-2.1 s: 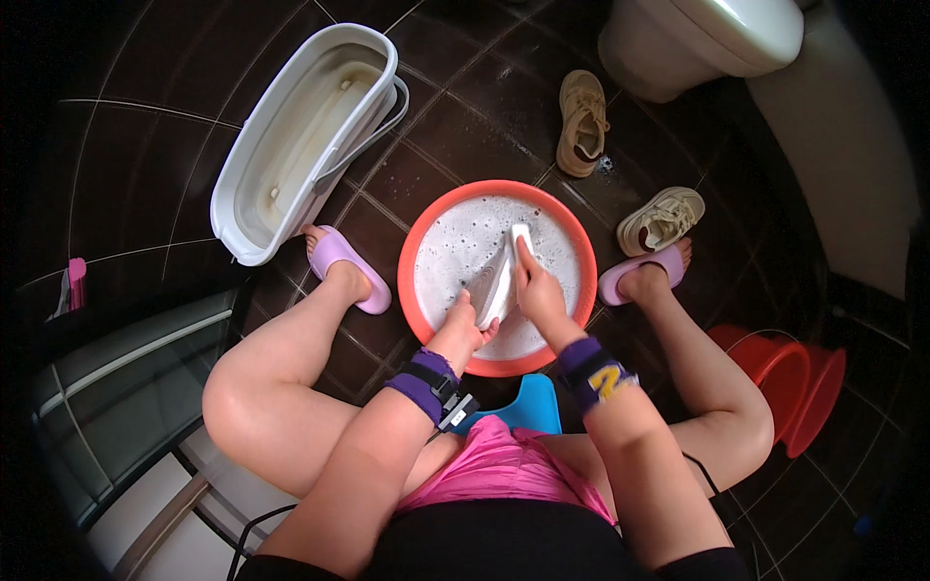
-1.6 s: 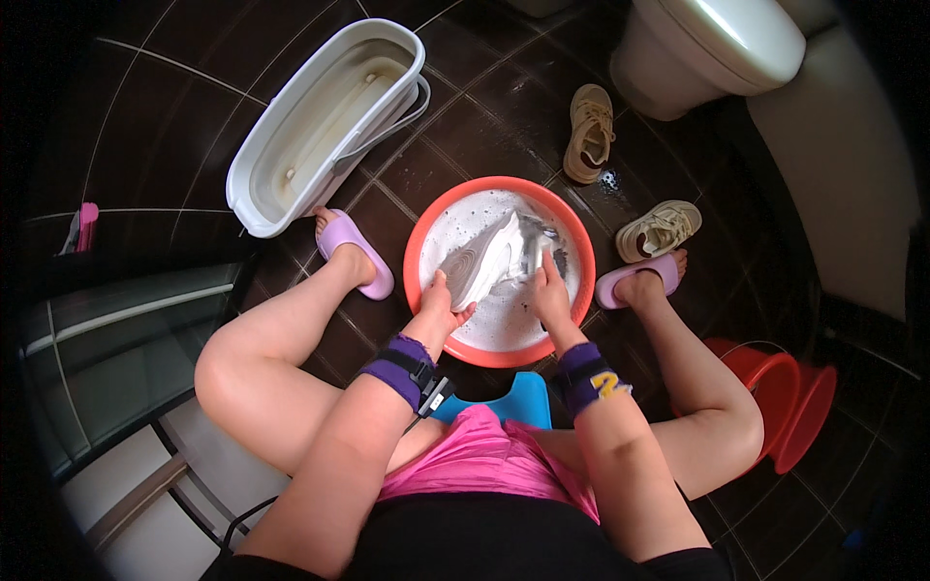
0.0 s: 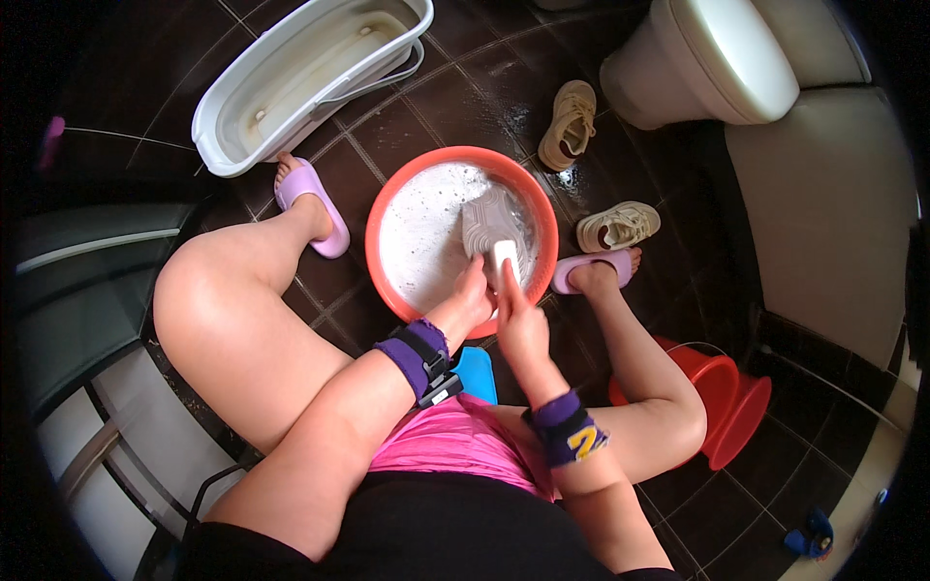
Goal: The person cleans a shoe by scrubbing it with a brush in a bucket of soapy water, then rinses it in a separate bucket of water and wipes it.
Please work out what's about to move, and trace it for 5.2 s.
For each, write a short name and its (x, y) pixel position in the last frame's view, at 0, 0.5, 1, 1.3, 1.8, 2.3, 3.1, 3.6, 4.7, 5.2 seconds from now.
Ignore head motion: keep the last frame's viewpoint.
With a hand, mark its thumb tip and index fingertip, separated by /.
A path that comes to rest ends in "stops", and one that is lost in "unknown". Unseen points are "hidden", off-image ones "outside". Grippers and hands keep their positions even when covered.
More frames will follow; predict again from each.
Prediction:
white sneaker with grey sole: (490, 229) (511, 216) (514, 218) (508, 218) (497, 221) (482, 237) (419, 251) (418, 251) (390, 290) (396, 283)
white scrub brush with blue handle: (506, 261) (565, 228) (575, 224) (557, 245) (551, 228) (536, 229) (435, 239) (462, 236) (416, 269) (394, 274)
left hand: (477, 253)/(500, 253) (513, 230)/(538, 234) (509, 235)/(537, 238) (502, 239)/(525, 240) (489, 239)/(514, 243) (470, 250)/(490, 249) (390, 257)/(398, 255) (389, 266)/(399, 270) (368, 250)/(358, 255) (373, 247)/(372, 249)
right hand: (502, 298)/(509, 264) (554, 254)/(569, 230) (559, 249)/(579, 224) (546, 266)/(566, 239) (537, 244)/(560, 218) (532, 240)/(545, 220) (431, 260)/(441, 234) (442, 252)/(464, 249) (392, 320)/(425, 255) (394, 299)/(406, 271)

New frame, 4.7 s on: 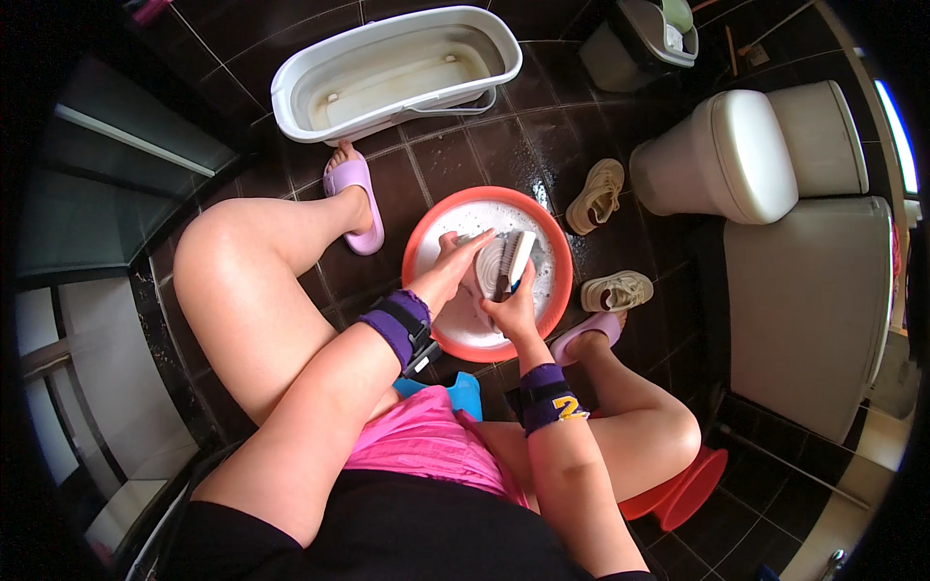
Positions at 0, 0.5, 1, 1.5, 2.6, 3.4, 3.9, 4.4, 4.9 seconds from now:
white sneaker with grey sole: (488, 272) (473, 274) (491, 271) (501, 270) (505, 266) (519, 282) (502, 289) (493, 282) (508, 256)
white scrub brush with blue handle: (517, 260) (490, 261) (488, 256) (526, 243) (528, 254) (548, 271) (526, 279) (534, 311) (509, 240)
left hand: (492, 232)/(456, 238) (466, 237)/(456, 240) (473, 235)/(468, 241) (492, 239)/(484, 244) (502, 233)/(493, 236) (512, 250)/(491, 240) (504, 262)/(485, 268) (465, 256)/(439, 262) (488, 235)/(500, 243)
right hand: (483, 297)/(527, 252) (488, 280)/(497, 263) (483, 279)/(496, 251) (520, 259)/(531, 239) (519, 279)/(533, 253) (541, 275)/(553, 261) (524, 298)/(532, 284) (522, 317)/(522, 319) (509, 256)/(520, 233)

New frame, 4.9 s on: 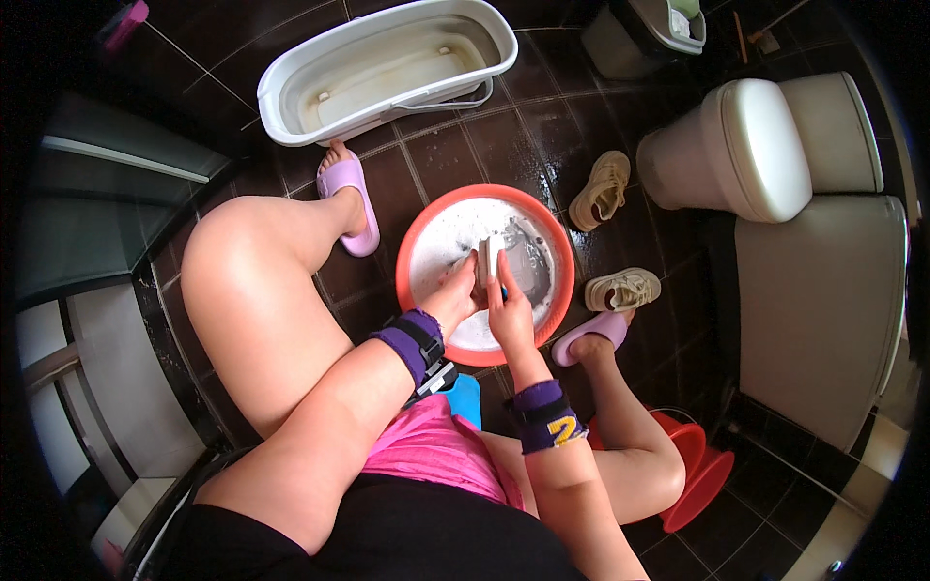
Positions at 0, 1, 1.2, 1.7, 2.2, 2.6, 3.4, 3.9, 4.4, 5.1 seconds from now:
white sneaker with grey sole: (496, 272) (496, 264) (493, 269) (501, 269) (507, 264) (501, 268) (507, 273) (515, 264) (494, 254) (506, 253)
white scrub brush with blue handle: (493, 260) (479, 287) (503, 247) (524, 258) (505, 273) (505, 283) (524, 285) (551, 285) (522, 262) (520, 282)
left hand: (474, 249)/(487, 257) (463, 248)/(466, 259) (472, 251)/(464, 263) (483, 261)/(461, 269) (480, 258)/(462, 267) (477, 262)/(457, 270) (487, 263)/(460, 273) (503, 260)/(468, 257) (486, 261)/(458, 251) (500, 267)/(467, 257)
right hand: (492, 279)/(504, 251) (474, 312)/(485, 282) (500, 263)/(510, 241) (519, 273)/(531, 253) (500, 294)/(512, 265) (498, 304)/(514, 277) (516, 300)/(533, 277) (545, 286)/(559, 275) (514, 280)/(527, 265) (512, 303)/(528, 281)

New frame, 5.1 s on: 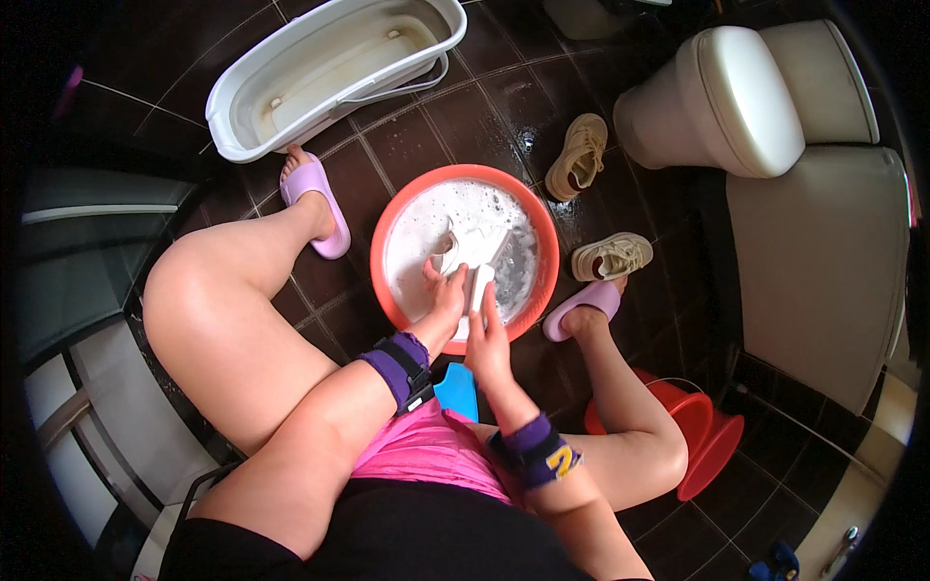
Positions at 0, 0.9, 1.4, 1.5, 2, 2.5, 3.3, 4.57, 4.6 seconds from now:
white sneaker with grey sole: (471, 251) (487, 233) (504, 230) (506, 230) (522, 231) (533, 235) (551, 241) (568, 257) (566, 258)
white scrub brush with blue handle: (481, 288) (508, 255) (533, 231) (551, 216) (565, 221) (572, 244) (598, 241) (589, 301) (586, 297)
left hand: (463, 268)/(430, 260) (481, 243)/(439, 241) (496, 225)/(457, 234) (496, 224)/(456, 233) (504, 224)/(482, 233) (515, 229)/(504, 243) (528, 232)/(530, 245) (561, 261)/(522, 256) (560, 263)/(522, 260)
right hand: (473, 312)/(491, 285) (500, 272)/(515, 252) (524, 247)/(536, 233) (542, 227)/(561, 211) (556, 235)/(571, 222) (565, 256)/(578, 244) (589, 253)/(605, 238) (593, 316)/(596, 292) (591, 318)/(593, 294)

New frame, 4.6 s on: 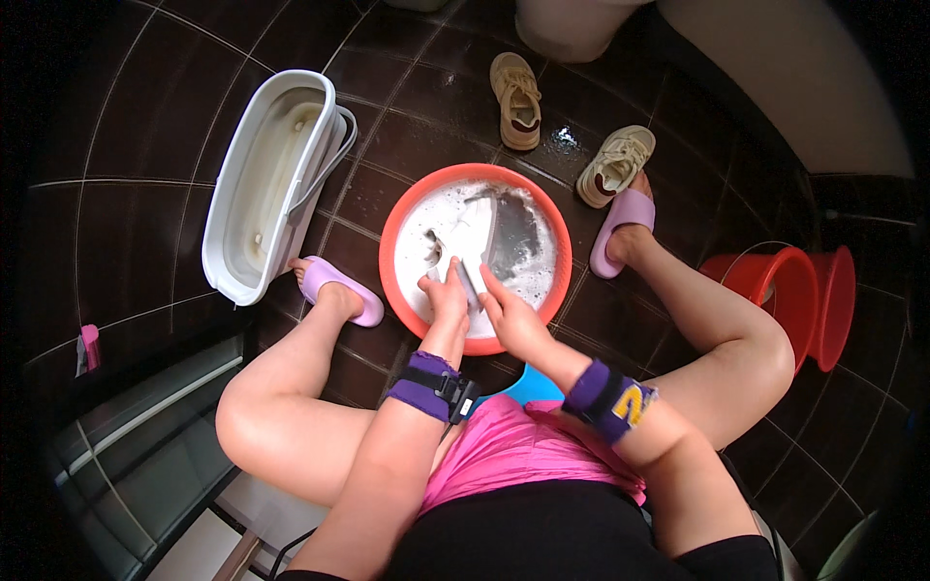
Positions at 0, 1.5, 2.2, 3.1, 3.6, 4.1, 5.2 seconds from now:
white sneaker with grey sole: (466, 244) (374, 381) (373, 383) (352, 347) (339, 333) (338, 323) (349, 324)
white scrub brush with blue handle: (472, 280) (346, 410) (373, 414) (342, 343) (329, 305) (331, 287) (335, 291)
left hand: (453, 257)/(432, 272) (346, 371)/(372, 362) (366, 379)/(383, 377) (348, 348)/(359, 351) (334, 330)/(347, 338) (338, 325)/(346, 333) (351, 329)/(358, 336)
right hand: (484, 298)/(486, 270) (359, 430)/(346, 405) (382, 434)/(378, 406) (345, 358)/(346, 336) (332, 319)/(333, 299) (333, 300)/(333, 279) (334, 301)/(333, 281)

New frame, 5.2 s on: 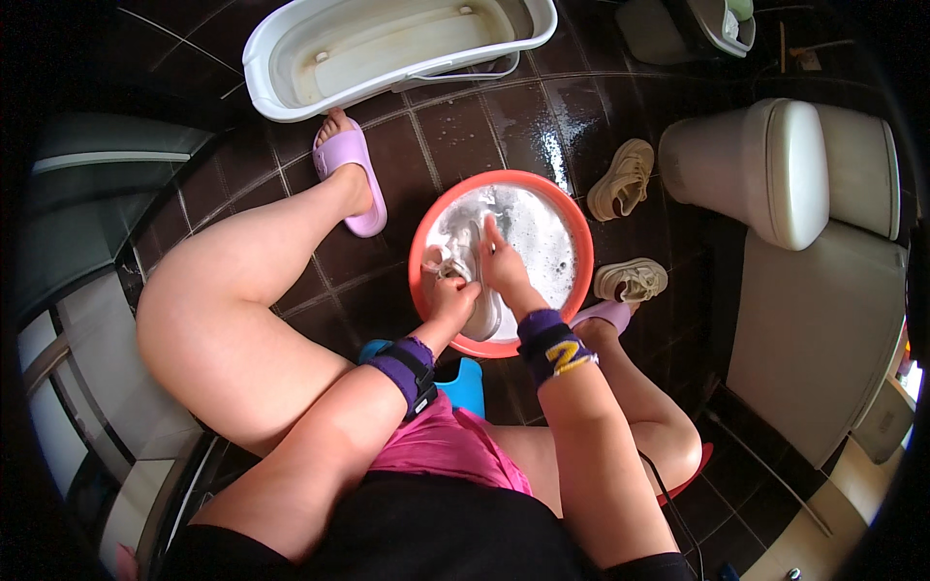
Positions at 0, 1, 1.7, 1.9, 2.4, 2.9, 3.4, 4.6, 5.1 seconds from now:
white sneaker with grey sole: (472, 277) (478, 260) (497, 254) (497, 256) (504, 244) (522, 240) (524, 238) (520, 239) (529, 241)
white scrub brush with blue handle: (487, 231) (524, 290) (493, 286) (524, 231) (537, 209) (556, 214) (564, 211) (545, 252) (544, 250)
left hand: (474, 286)/(472, 297) (465, 263)/(472, 256) (466, 249)/(481, 260) (477, 242)/(496, 252) (479, 240)/(497, 245) (497, 234)/(518, 239) (497, 233)/(519, 239) (491, 233)/(500, 242) (504, 241)/(504, 254)
right hand: (480, 242)/(489, 216) (533, 306)/(530, 281) (493, 312)/(500, 276) (517, 253)/(527, 228) (531, 224)/(539, 206) (553, 227)/(564, 209) (559, 221)/(570, 205) (540, 269)/(553, 245) (541, 276)/(549, 248)

